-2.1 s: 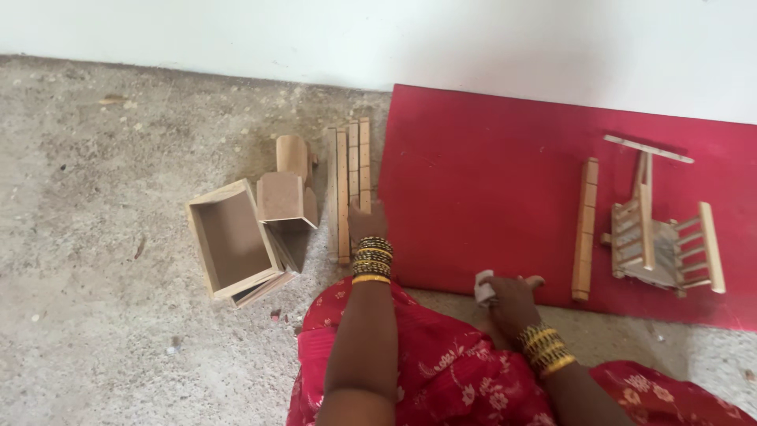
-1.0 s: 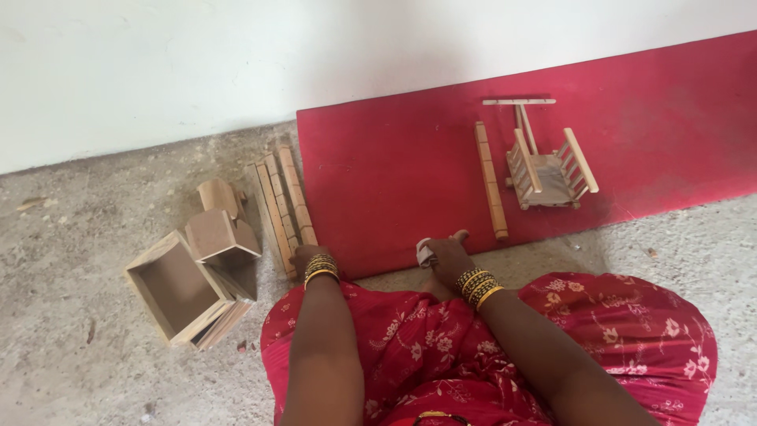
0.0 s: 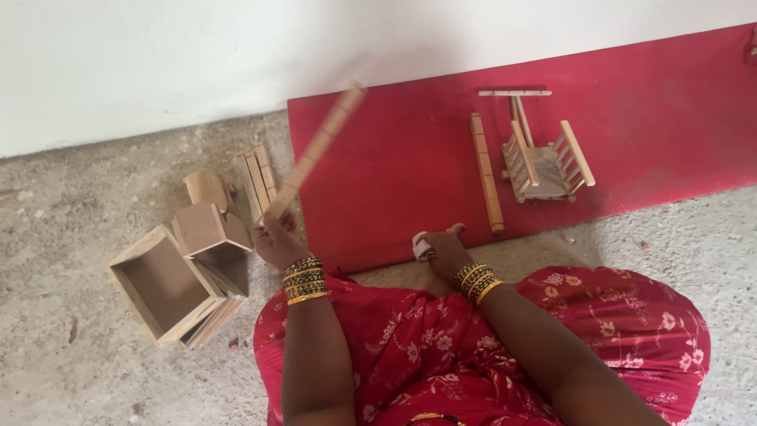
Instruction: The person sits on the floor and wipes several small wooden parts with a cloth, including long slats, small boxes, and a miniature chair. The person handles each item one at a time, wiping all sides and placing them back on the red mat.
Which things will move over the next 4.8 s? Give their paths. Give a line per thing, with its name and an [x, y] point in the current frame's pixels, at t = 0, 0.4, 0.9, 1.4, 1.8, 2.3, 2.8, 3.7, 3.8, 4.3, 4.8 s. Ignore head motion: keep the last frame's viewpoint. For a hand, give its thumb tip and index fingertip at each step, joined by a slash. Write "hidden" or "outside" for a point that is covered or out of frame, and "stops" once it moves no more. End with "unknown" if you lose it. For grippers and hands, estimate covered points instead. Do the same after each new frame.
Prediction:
notched wooden slat: [312, 156] [363, 210] [373, 217] [377, 218] [377, 220] [379, 223] [379, 218] [462, 126] [465, 135] [476, 165] [475, 174]
small white cloth: [421, 245] [426, 249] [417, 213] [357, 222] [417, 223] [366, 226] [386, 218] [478, 195] [488, 196] [489, 204] [435, 248]
left hand: [262, 208]/[270, 210] [288, 194]/[301, 200] [316, 196]/[324, 182] [316, 204]/[325, 177] [321, 200]/[327, 172] [309, 198]/[328, 177] [316, 188]/[332, 169] [300, 195]/[319, 190] [302, 195]/[321, 190] [315, 194]/[325, 191] [294, 204]/[271, 208]
right hand: [424, 248]/[418, 248] [426, 252]/[424, 251] [408, 227]/[409, 206] [345, 230]/[350, 212] [401, 233]/[408, 215] [355, 235]/[362, 223] [371, 234]/[381, 218] [456, 196]/[477, 184] [467, 196]/[487, 182] [489, 208]/[490, 187] [436, 252]/[428, 239]

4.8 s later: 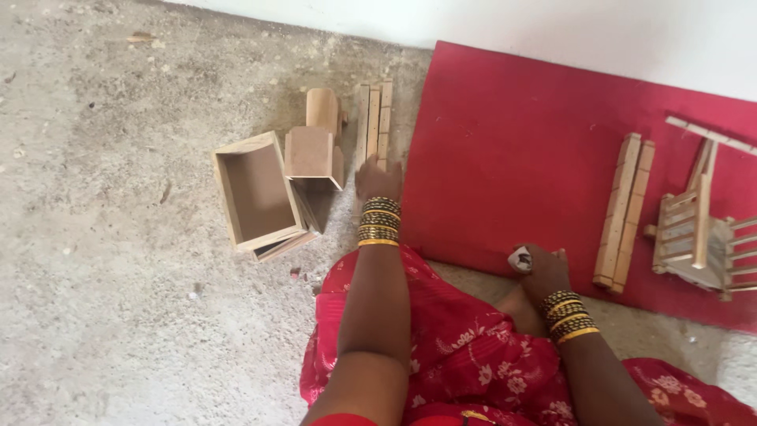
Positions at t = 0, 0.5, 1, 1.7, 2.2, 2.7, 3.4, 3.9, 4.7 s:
notched wooden slat: [384, 133] [387, 143] [401, 129] [498, 188] [506, 190] [491, 200] [479, 194] [654, 205] [642, 216]
notched wooden slat: [373, 137] [373, 137] [373, 137] [373, 137] [373, 137] [373, 137] [373, 137] [373, 137] [397, 153]
small white cloth: [519, 259] [516, 248] [511, 243] [546, 241] [461, 179] [516, 205] [536, 221] [648, 262] [508, 252]
left hand: [401, 154]/[375, 148] [408, 188]/[386, 194] [385, 152]/[374, 150] [437, 152]/[435, 165] [444, 154]/[459, 141] [418, 148]/[442, 153] [382, 149]/[407, 138] [398, 141]/[399, 143] [387, 195]/[364, 198]
right hand: [518, 264]/[515, 246] [516, 254]/[515, 235] [513, 250]/[513, 233] [533, 233]/[543, 225] [453, 197]/[457, 164] [507, 200]/[514, 197] [522, 220]/[531, 216] [641, 258]/[667, 259] [516, 255]/[507, 245]

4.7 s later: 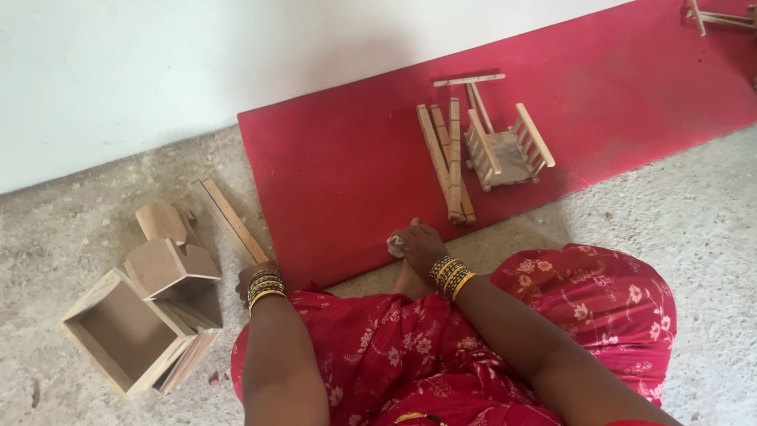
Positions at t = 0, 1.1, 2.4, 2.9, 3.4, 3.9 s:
notched wooden slat: [238, 225] [231, 226] [328, 229] [328, 230] [332, 231] [324, 228]
small white cloth: [395, 245] [421, 220] [369, 217] [378, 224] [304, 245] [367, 221]
left hand: [270, 260]/[254, 275] [261, 239]/[247, 255] [264, 208]/[284, 196] [251, 217]/[266, 206] [255, 223]/[273, 204] [256, 213]/[277, 194]
right hand: [402, 243]/[392, 239] [429, 210]/[427, 209] [365, 217]/[362, 211] [369, 230]/[375, 223] [308, 247]/[310, 241] [349, 242]/[365, 230]

